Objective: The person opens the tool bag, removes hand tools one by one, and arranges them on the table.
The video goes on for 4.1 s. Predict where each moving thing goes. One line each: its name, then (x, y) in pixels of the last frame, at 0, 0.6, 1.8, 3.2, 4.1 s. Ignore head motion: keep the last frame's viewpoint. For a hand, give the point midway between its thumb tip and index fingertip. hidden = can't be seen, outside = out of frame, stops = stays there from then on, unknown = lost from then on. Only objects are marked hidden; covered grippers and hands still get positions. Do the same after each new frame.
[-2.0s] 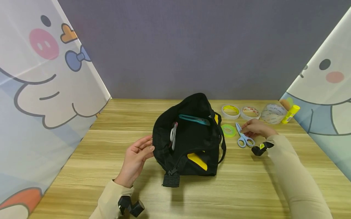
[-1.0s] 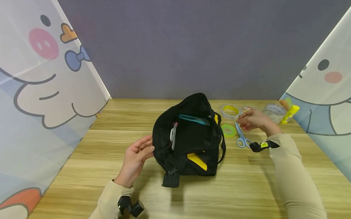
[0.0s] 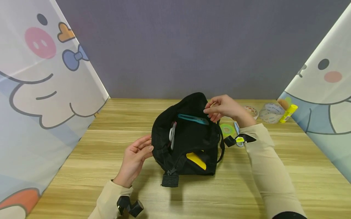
white kitchen scissors: (172, 134) (172, 134) (175, 137) (189, 127) hidden
right hand: (206, 111) (181, 117) (175, 134) (193, 127) unknown

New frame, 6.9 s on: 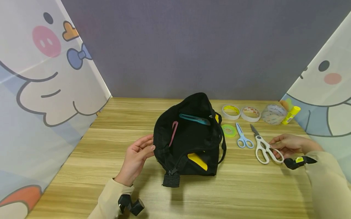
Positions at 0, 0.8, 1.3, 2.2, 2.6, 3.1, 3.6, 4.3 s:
right hand: (273, 150) (270, 144) (244, 122) (188, 117) (177, 124) (173, 131) (177, 136) (177, 133)

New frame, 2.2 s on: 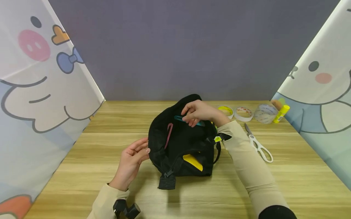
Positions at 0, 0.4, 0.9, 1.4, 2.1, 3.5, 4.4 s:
pink utility knife: (168, 135) (168, 135) (168, 137) (170, 138) (174, 135) (192, 121) (235, 123)
right hand: (182, 119) (172, 126) (168, 133) (172, 138) (172, 134) (193, 117) (237, 118)

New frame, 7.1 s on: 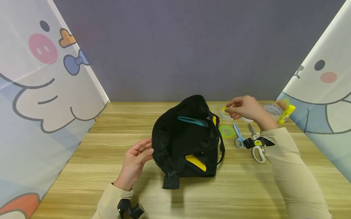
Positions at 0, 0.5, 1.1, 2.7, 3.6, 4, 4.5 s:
teal utility knife: (192, 121) (192, 121) (192, 121) (185, 134) (187, 125) (190, 115) (211, 99)
right hand: (227, 109) (197, 109) (183, 120) (183, 137) (184, 125) (188, 114) (213, 94)

